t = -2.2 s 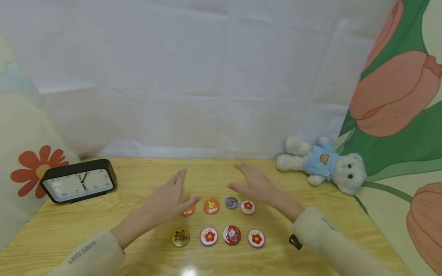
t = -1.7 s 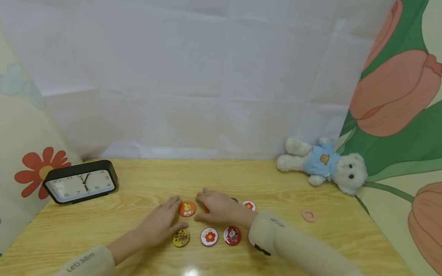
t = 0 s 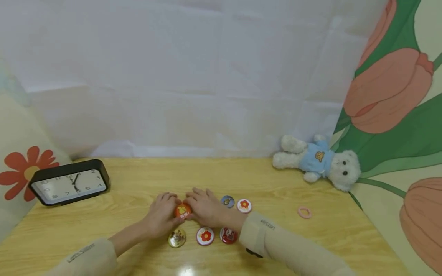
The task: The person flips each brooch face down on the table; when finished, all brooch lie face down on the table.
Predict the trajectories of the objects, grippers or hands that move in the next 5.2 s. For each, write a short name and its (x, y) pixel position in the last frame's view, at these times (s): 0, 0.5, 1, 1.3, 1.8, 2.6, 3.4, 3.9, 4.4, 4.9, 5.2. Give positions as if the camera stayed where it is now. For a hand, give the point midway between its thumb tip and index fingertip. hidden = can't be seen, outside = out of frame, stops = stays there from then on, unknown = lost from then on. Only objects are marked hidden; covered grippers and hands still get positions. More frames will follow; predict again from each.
orange brooch with yellow figure: (183, 210) (183, 194) (183, 191) (180, 190) (182, 186) (182, 199) (181, 211) (183, 211) hidden hidden hidden
left hand: (169, 210) (170, 191) (170, 188) (170, 189) (168, 186) (169, 201) (168, 214) (177, 203) (193, 204) stops
right hand: (171, 207) (172, 190) (174, 189) (174, 191) (174, 186) (171, 198) (171, 209) (179, 201) (201, 204) (198, 205) (197, 204)

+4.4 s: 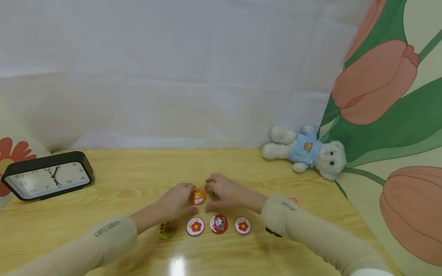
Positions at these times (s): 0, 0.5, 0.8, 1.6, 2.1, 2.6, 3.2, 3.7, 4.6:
orange brooch with yellow figure: (198, 196) (197, 197) (198, 196) (198, 178) (197, 177) (197, 178) (196, 182) (195, 196) (196, 203)
left hand: (182, 197) (180, 199) (181, 197) (184, 180) (183, 177) (182, 178) (182, 182) (181, 196) (184, 197)
right hand: (191, 196) (188, 197) (186, 197) (186, 177) (187, 177) (189, 175) (184, 182) (182, 194) (187, 195)

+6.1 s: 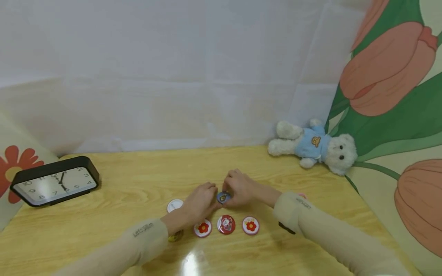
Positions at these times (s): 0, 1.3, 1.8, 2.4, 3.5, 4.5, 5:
small blue brooch: (223, 198) (217, 186) (218, 180) (217, 183) (219, 197) hidden hidden
left hand: (206, 199) (205, 186) (203, 182) (205, 183) (204, 198) (219, 200) (218, 200)
right hand: (210, 197) (204, 186) (206, 178) (204, 178) (207, 195) (225, 196) (226, 194)

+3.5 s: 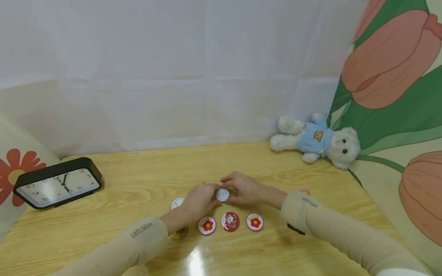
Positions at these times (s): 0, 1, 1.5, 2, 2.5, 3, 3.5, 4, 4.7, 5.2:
white brooch with red flower: hidden (244, 192) (244, 191) (240, 185) (239, 183) (239, 177) (242, 177) (242, 183) (243, 200) (247, 194)
left hand: (207, 196) (222, 198) (221, 197) (226, 191) (226, 184) (224, 180) (228, 180) (226, 188) (229, 197) (222, 194)
right hand: (210, 193) (228, 194) (230, 191) (226, 186) (225, 184) (224, 174) (226, 172) (228, 183) (231, 189) (233, 190)

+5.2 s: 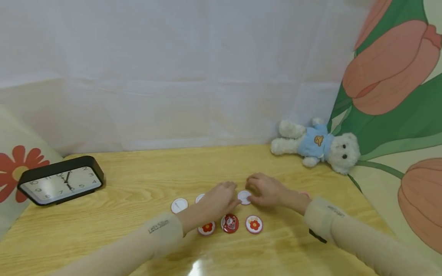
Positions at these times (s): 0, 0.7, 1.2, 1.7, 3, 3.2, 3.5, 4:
gold patterned brooch: hidden (178, 231) (178, 231) (180, 231) (175, 217) (173, 214) (173, 217) (173, 221)
left hand: (222, 195) (160, 234) (156, 234) (160, 232) (161, 216) (161, 216) (161, 217) (161, 221)
right hand: (233, 192) (180, 225) (169, 233) (168, 231) (164, 216) (166, 215) (165, 214) (163, 219)

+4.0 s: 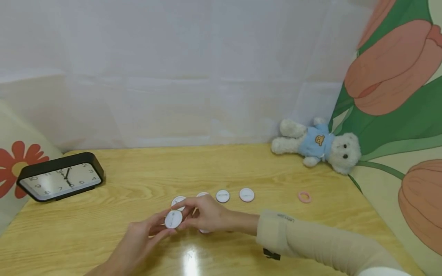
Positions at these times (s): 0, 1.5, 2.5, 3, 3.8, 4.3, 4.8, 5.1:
gold patterned brooch: (173, 219) (182, 236) (182, 236) (182, 236) (182, 236) (182, 236) hidden hidden
white brooch with red flower: (206, 228) (206, 228) (207, 222) (205, 213) (204, 203) (203, 201) (204, 207) (203, 208)
left hand: (161, 219) (182, 225) (195, 224) (194, 214) (189, 201) (192, 201) (193, 206) (192, 208)
right hand: (163, 217) (195, 221) (195, 222) (193, 213) (193, 204) (193, 201) (194, 203) (191, 205)

